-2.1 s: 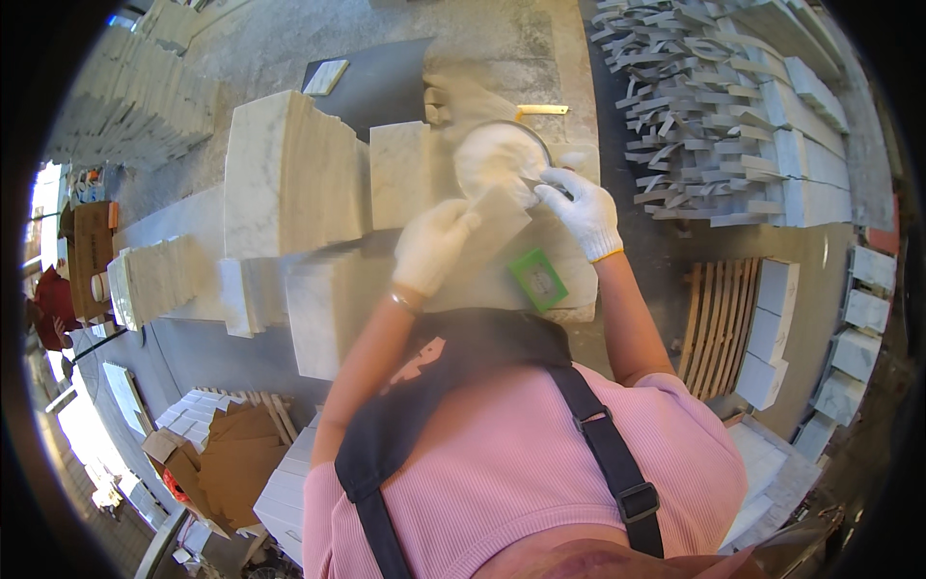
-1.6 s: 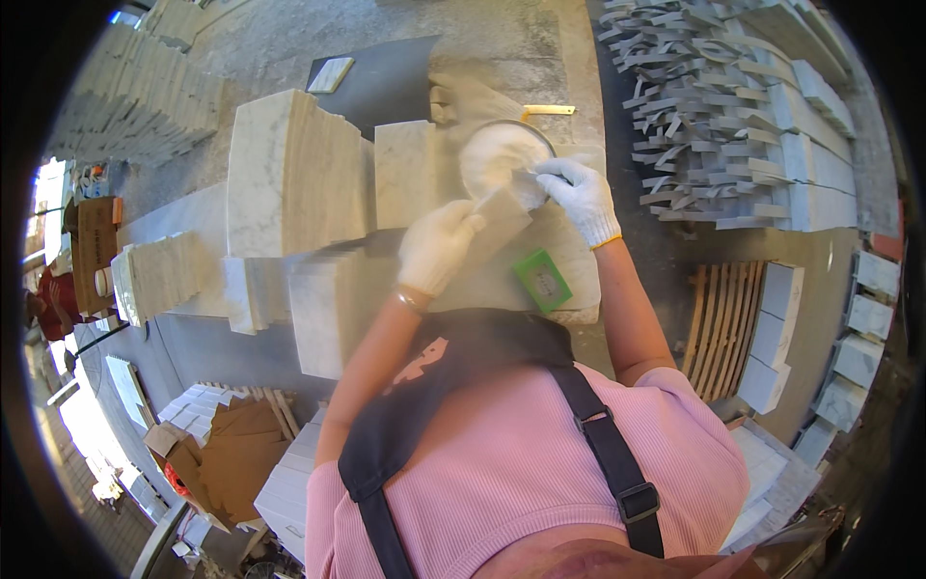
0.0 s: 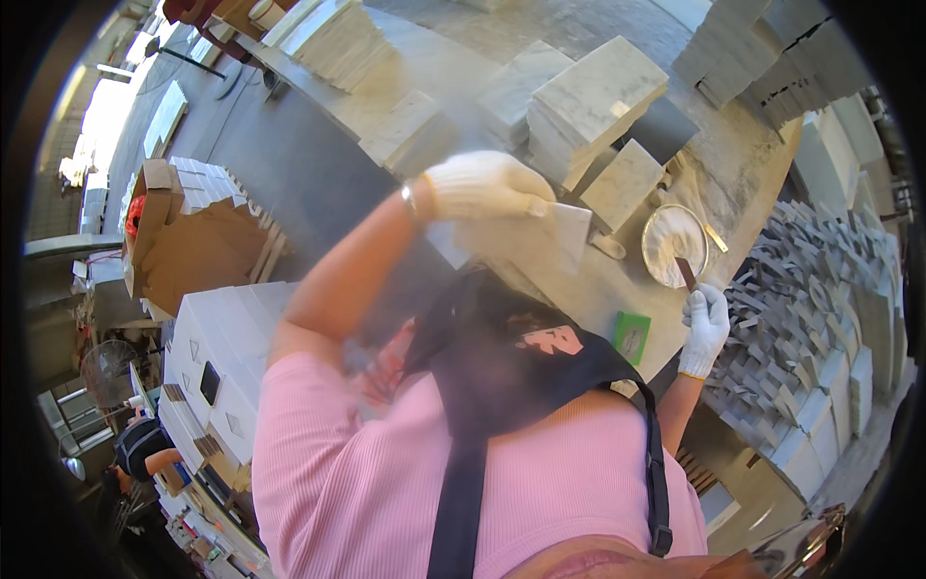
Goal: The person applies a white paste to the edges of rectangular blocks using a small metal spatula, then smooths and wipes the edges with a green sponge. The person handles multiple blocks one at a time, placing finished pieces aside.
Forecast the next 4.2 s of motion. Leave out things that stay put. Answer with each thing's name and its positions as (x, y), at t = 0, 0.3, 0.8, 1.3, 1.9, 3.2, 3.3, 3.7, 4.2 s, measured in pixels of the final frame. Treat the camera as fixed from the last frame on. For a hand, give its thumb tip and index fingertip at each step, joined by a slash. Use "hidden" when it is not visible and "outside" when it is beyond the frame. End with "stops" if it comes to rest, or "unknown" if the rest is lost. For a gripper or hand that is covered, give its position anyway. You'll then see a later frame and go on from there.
white marble tile: (524, 236) (492, 212) (499, 213) (499, 213) (501, 211) (500, 212) (500, 212) (500, 210) (500, 230)
small metal spatula: (687, 275) (674, 283) (547, 232) (533, 236) (533, 231) (521, 249) (523, 235) (517, 245) (527, 215)
left hand: (553, 216)/(549, 210) (508, 213)/(504, 203) (509, 215)/(522, 185) (507, 207)/(523, 175) (502, 201)/(516, 174) (498, 196)/(513, 173) (499, 196)/(514, 173) (501, 198)/(516, 176) (506, 213)/(512, 183)
right hand: (696, 292)/(697, 287) (660, 278)/(659, 274) (569, 242)/(564, 224) (556, 254)/(546, 232) (549, 259)/(547, 234) (548, 252)/(537, 232) (551, 248)/(541, 227) (542, 264)/(530, 246) (540, 233)/(531, 215)

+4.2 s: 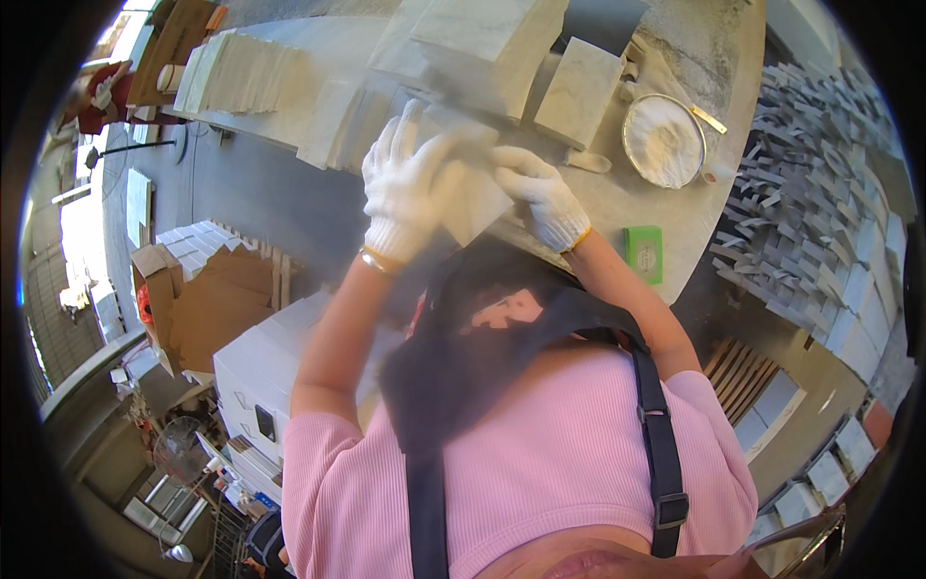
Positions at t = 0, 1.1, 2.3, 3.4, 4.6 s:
white marble tile: (457, 188) (456, 193) (459, 193) (420, 171) (575, 203)
small metal spatula: (489, 158) (504, 183) (507, 218) (537, 158) (582, 196)
left hand: (457, 167)/(451, 134) (455, 167)/(450, 133) (458, 167)/(454, 134) (427, 196)/(422, 176) (576, 202)/(589, 185)
right hand: (503, 175)/(489, 158) (526, 205)/(523, 184) (523, 224)/(515, 208) (546, 172)/(539, 167) (617, 200)/(597, 183)

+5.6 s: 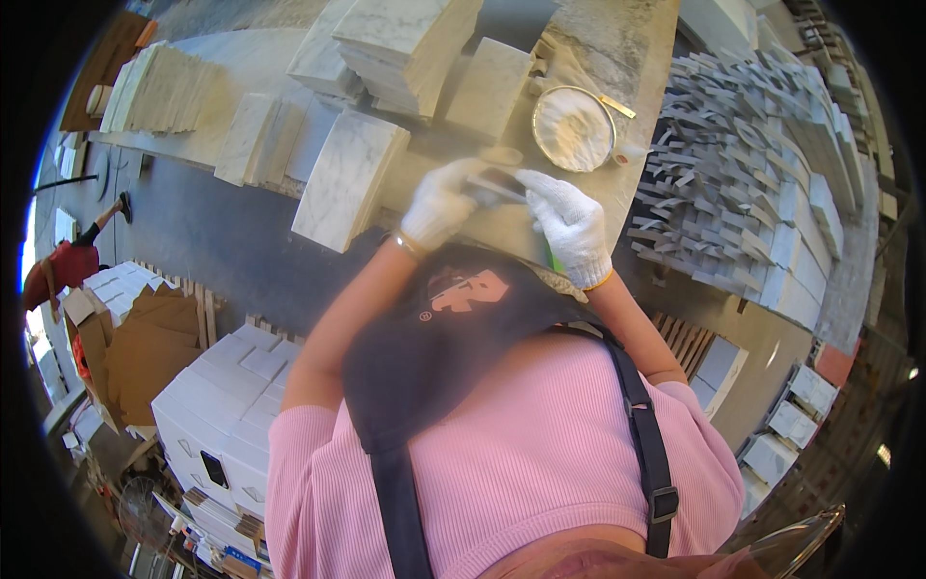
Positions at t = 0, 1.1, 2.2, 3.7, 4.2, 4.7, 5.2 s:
white marble tile: (489, 191) (490, 190) (488, 192) (357, 177) stops
small metal spatula: (502, 179) (518, 178) (518, 183) (380, 153) (389, 164) (397, 160) (387, 164)
left hand: (482, 201)/(499, 175) (474, 203)/(496, 183) (485, 200)/(494, 183) (368, 215)/(342, 138) stops
right hand: (531, 198)/(521, 174) (531, 203)/(531, 177) (523, 211)/(525, 183) (412, 167)/(393, 145) (414, 186)/(403, 161) (424, 182)/(408, 156) (407, 188)/(390, 154)

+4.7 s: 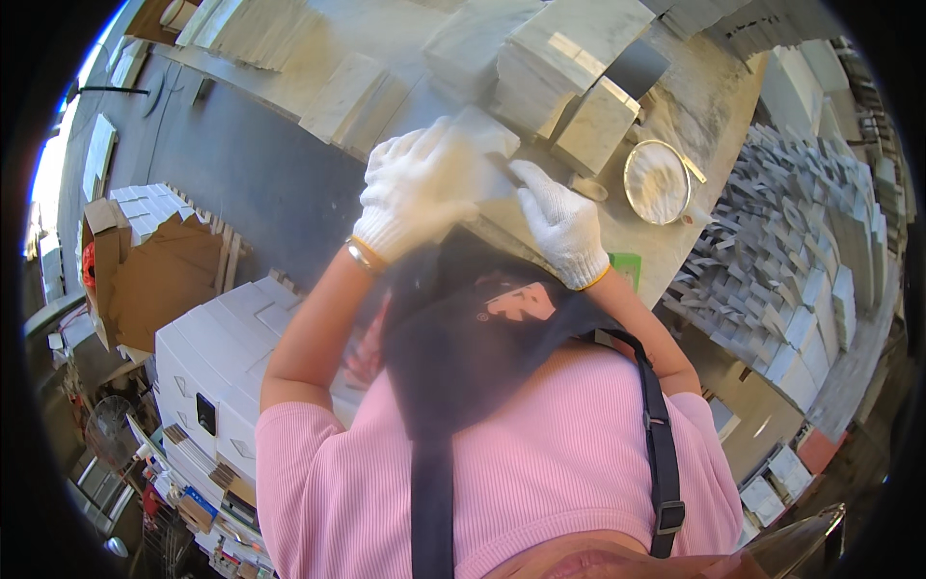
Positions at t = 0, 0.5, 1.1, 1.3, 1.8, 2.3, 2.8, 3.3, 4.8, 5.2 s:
white marble tile: (469, 171) (469, 171) (468, 167) (468, 168) (465, 175) (483, 185) (481, 177) (464, 183) (482, 205) (488, 207)
small metal spatula: (505, 168) (501, 170) (479, 191) (483, 194) (498, 157) (508, 156) (561, 194) (568, 187) (658, 214) (658, 214)
green sponge block: (625, 271) (625, 271) (625, 271) (625, 271) (625, 271) (625, 271) (625, 271) (625, 271) (612, 273) (545, 209)
left hand: (469, 211)/(462, 134) (472, 211)/(461, 133) (471, 211)/(463, 130) (473, 213)/(462, 130) (457, 203)/(462, 136) (480, 227)/(488, 165) (481, 215)/(492, 162) (468, 174)/(472, 153) (462, 244)/(501, 193) (466, 242)/(500, 193)
right hand: (525, 196)/(518, 167) (513, 199)/(507, 162) (508, 205)/(492, 176) (506, 214)/(489, 188) (521, 180)/(507, 157) (518, 183)/(501, 158) (560, 203)/(546, 178) (584, 205)/(576, 180) (610, 269)/(639, 247) (552, 204)/(582, 178)

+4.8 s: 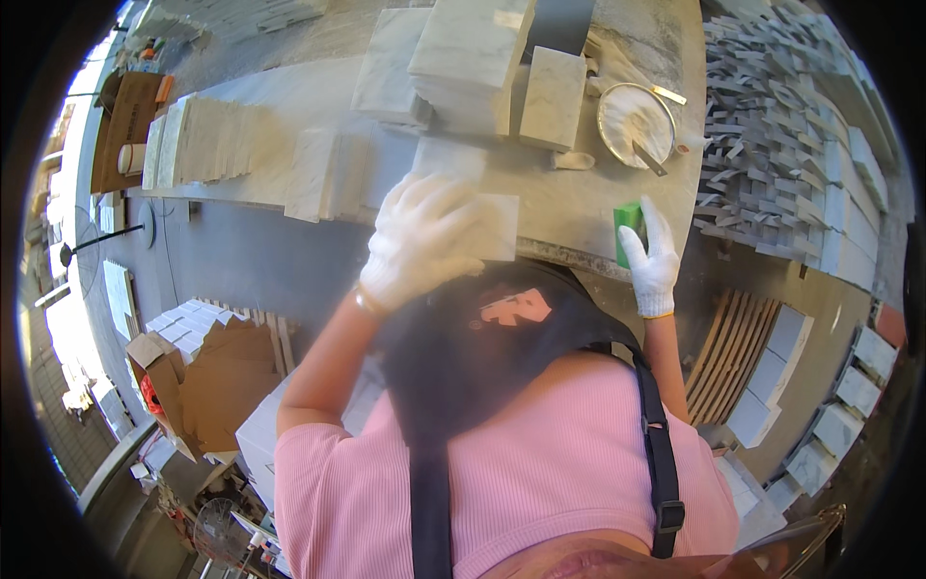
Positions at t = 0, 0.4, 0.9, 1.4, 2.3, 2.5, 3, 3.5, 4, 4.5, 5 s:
green sponge block: (628, 234) (529, 206) (536, 201) (524, 235) (543, 200) (568, 214) (537, 244) (524, 237) (518, 218) (524, 245) (522, 242)
left hand: (468, 268)/(482, 209) (472, 265)/(481, 210) (476, 263)/(488, 209) (478, 263)/(488, 209) (475, 263)/(487, 212) (466, 258)/(487, 226) (469, 249)/(471, 164) stops
right hand: (625, 230)/(644, 197) (534, 199)/(555, 159) (534, 201)/(559, 160) (523, 222)/(552, 175) (544, 196)/(564, 160) (583, 201)/(581, 167) (541, 242)/(532, 191) (519, 240)/(522, 184) (518, 234)/(523, 181) (517, 251)/(519, 191) (518, 252)/(521, 192)

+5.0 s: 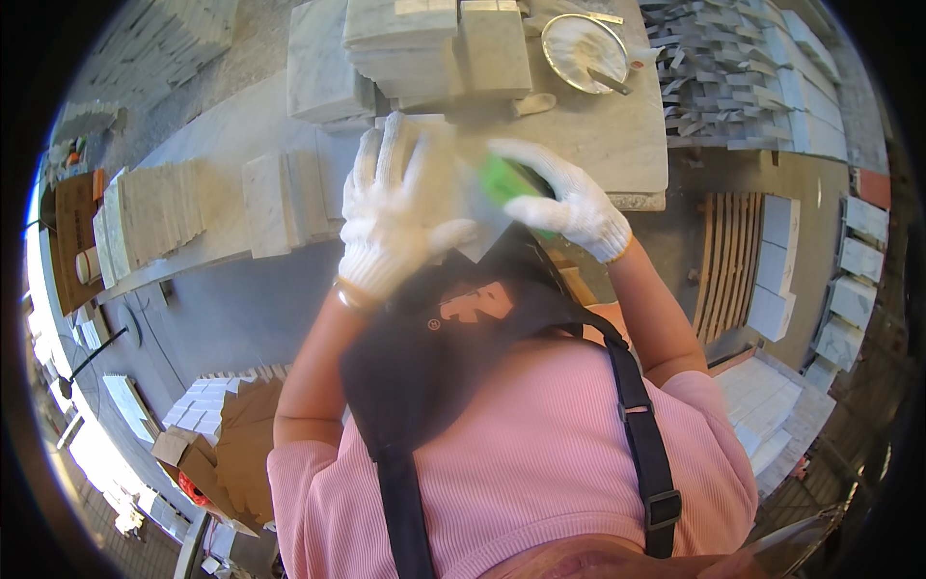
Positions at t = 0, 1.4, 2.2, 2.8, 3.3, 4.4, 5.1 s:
white marble tile: (456, 198) (458, 196) (458, 199) (442, 179) (448, 188) (421, 172) (402, 177)
green sponge block: (517, 195) (591, 152) stops
left hand: (458, 230)/(429, 135) (449, 198)/(428, 135) (438, 188)/(426, 133) (372, 190)/(341, 150) (404, 231)/(373, 188) (402, 175)/(384, 143) (395, 187)/(383, 151)
right hand: (514, 208)/(494, 147) (549, 226)/(522, 215) (501, 237)/(525, 161) (508, 175)/(501, 159) (488, 212)/(483, 206) (419, 183)/(459, 117) (446, 171)/(465, 127)

